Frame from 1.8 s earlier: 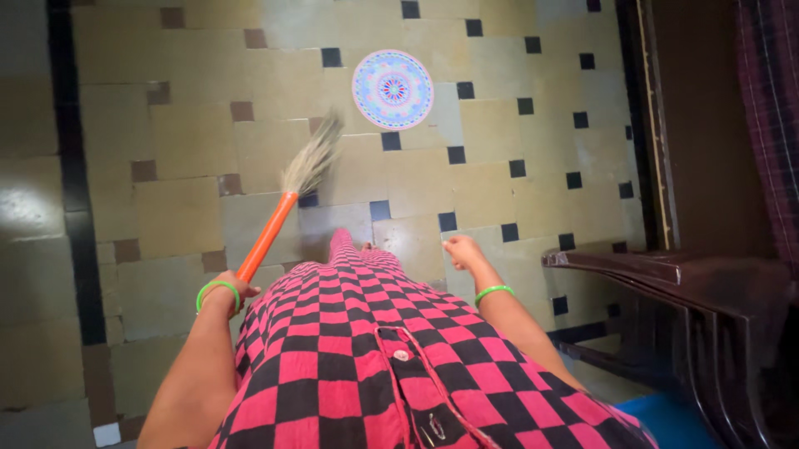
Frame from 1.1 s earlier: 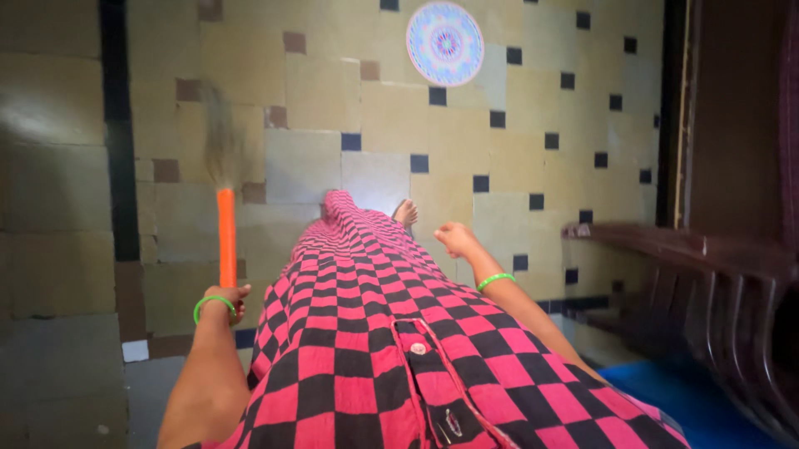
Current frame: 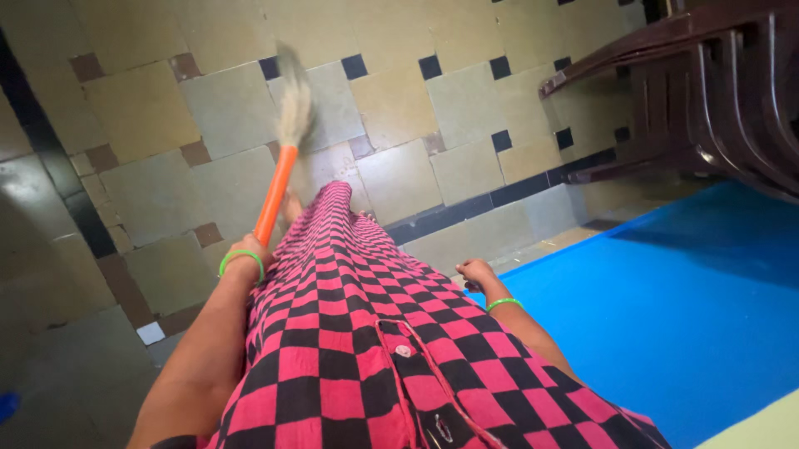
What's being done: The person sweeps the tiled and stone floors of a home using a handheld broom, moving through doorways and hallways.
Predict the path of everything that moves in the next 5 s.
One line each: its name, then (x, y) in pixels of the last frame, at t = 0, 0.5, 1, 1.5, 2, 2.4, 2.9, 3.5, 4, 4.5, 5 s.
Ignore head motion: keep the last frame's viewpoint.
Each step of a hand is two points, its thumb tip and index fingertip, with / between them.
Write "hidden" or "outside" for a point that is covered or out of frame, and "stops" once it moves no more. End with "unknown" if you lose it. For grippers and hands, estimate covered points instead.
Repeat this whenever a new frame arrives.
grass broom with orange handle: (287, 155) (290, 186) (172, 291) (175, 301) (307, 230) (295, 206) (212, 123) (179, 30) outside outside outside
left hand: (274, 258)/(255, 247) (262, 284)/(244, 271) (200, 392)/(185, 392) (215, 398)/(199, 399) (268, 321)/(261, 312) (258, 308)/(239, 293) (186, 231)/(164, 217) (151, 140)/(131, 130) (134, 26)/(111, 28) outside outside
right hand: (451, 261)/(454, 265) (429, 254)/(432, 255) (356, 286)/(364, 277) (379, 270)/(386, 263) (445, 289)/(451, 292) (431, 271)/(435, 271) (383, 164)/(388, 167) (378, 131)/(386, 140) outside outside outside

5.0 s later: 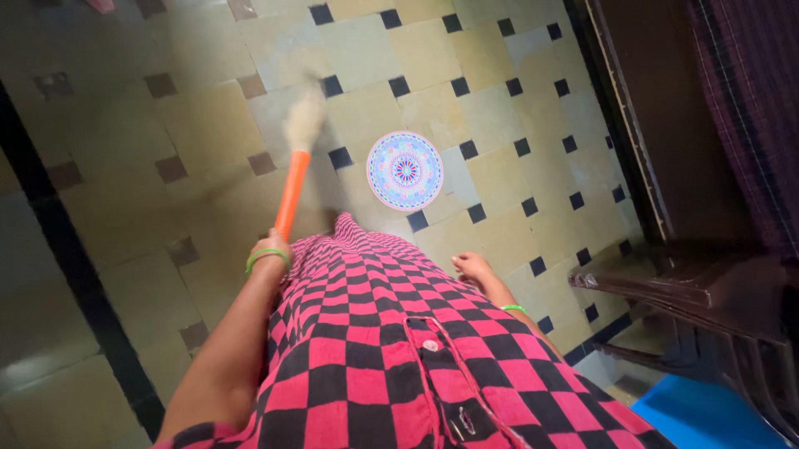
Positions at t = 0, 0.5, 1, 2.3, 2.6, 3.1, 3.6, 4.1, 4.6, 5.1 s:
grass broom with orange handle: (300, 160) (299, 151) (310, 57) outside outside outside outside outside outside outside
left hand: (280, 236)/(272, 233) (269, 240)/(255, 226) (268, 131)/(260, 125) outside/(214, 5) outside outside outside outside outside outside
right hand: (449, 256)/(451, 257) (433, 205)/(436, 211) (435, 108)/(437, 114) outside outside outside outside outside outside outside

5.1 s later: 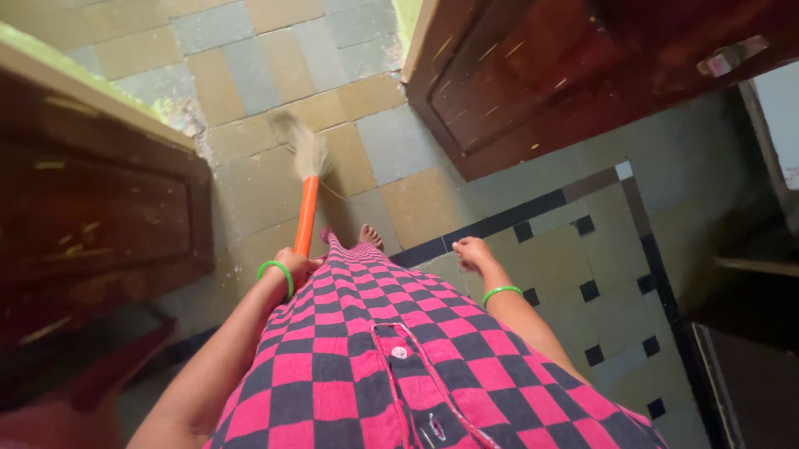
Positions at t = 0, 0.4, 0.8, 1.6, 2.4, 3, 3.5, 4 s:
grass broom with orange handle: (310, 186) (347, 146) (255, 107) outside outside outside outside outside
left hand: (323, 262)/(313, 263) (330, 231)/(316, 220) (287, 173)/(279, 179) (244, 80)/(228, 64) outside outside outside outside
right hand: (452, 243)/(454, 246) (452, 244)/(453, 248) (444, 192)/(446, 198) (377, 84)/(384, 89) outside outside outside outside

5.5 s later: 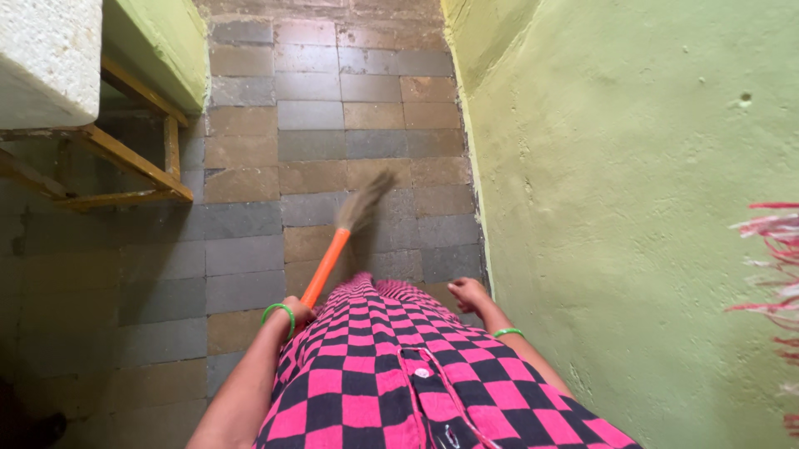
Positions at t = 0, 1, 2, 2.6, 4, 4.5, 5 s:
grass broom with orange handle: (341, 237) (363, 115) (320, 12) outside outside outside outside
left hand: (318, 318)/(308, 317) (337, 176)/(321, 179) (329, 67)/(325, 72) (305, 35)/(299, 38) outside outside (324, 16)/(312, 18)
right hand: (446, 284)/(450, 284) (461, 163)/(464, 168) (445, 74)/(449, 84) (426, 37)/(430, 49) outside outside outside/(430, 7)

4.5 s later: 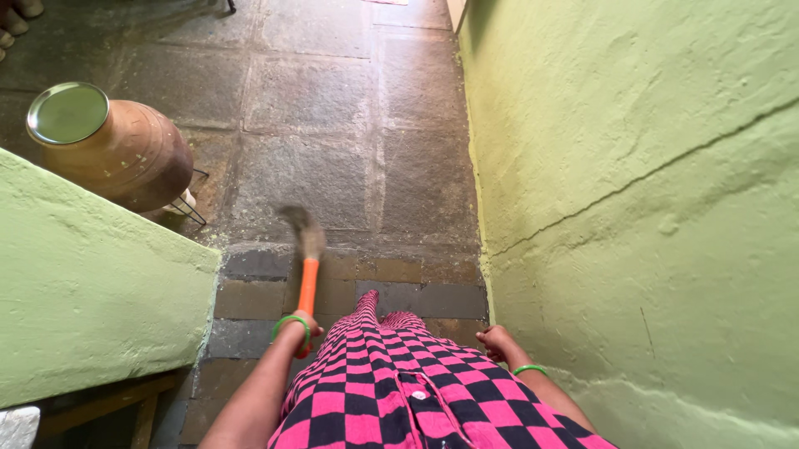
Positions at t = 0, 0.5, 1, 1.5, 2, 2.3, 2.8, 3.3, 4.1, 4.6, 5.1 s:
grass broom with orange handle: (310, 267) (333, 342) (241, 392) (354, 424) outside outside outside outside outside outside outside
left hand: (321, 332)/(312, 333) (307, 418)/(296, 399) outside outside outside outside outside outside outside outside outside
right hand: (471, 331)/(474, 335) (438, 398)/(447, 396) outside outside outside outside outside outside outside outside outside

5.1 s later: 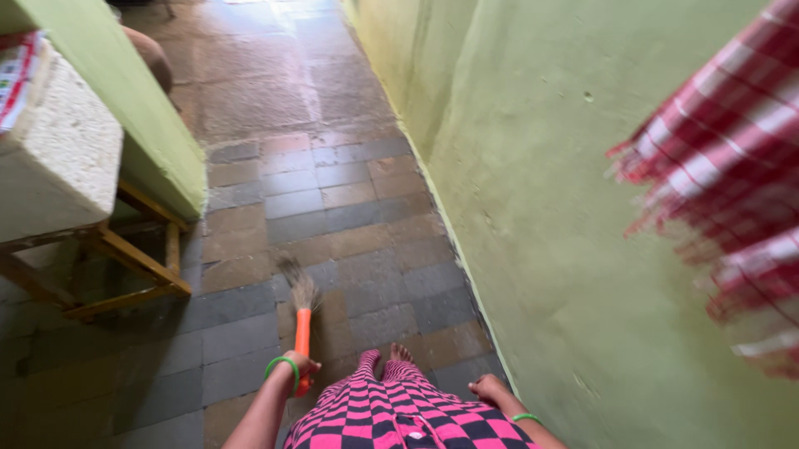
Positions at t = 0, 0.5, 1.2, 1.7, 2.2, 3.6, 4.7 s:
grass broom with orange handle: (303, 317) (371, 356) outside outside outside outside outside
left hand: (323, 364)/(314, 367) (358, 417)/(346, 421) outside outside outside outside outside
right hand: (464, 384)/(470, 390) outside outside outside outside outside outside

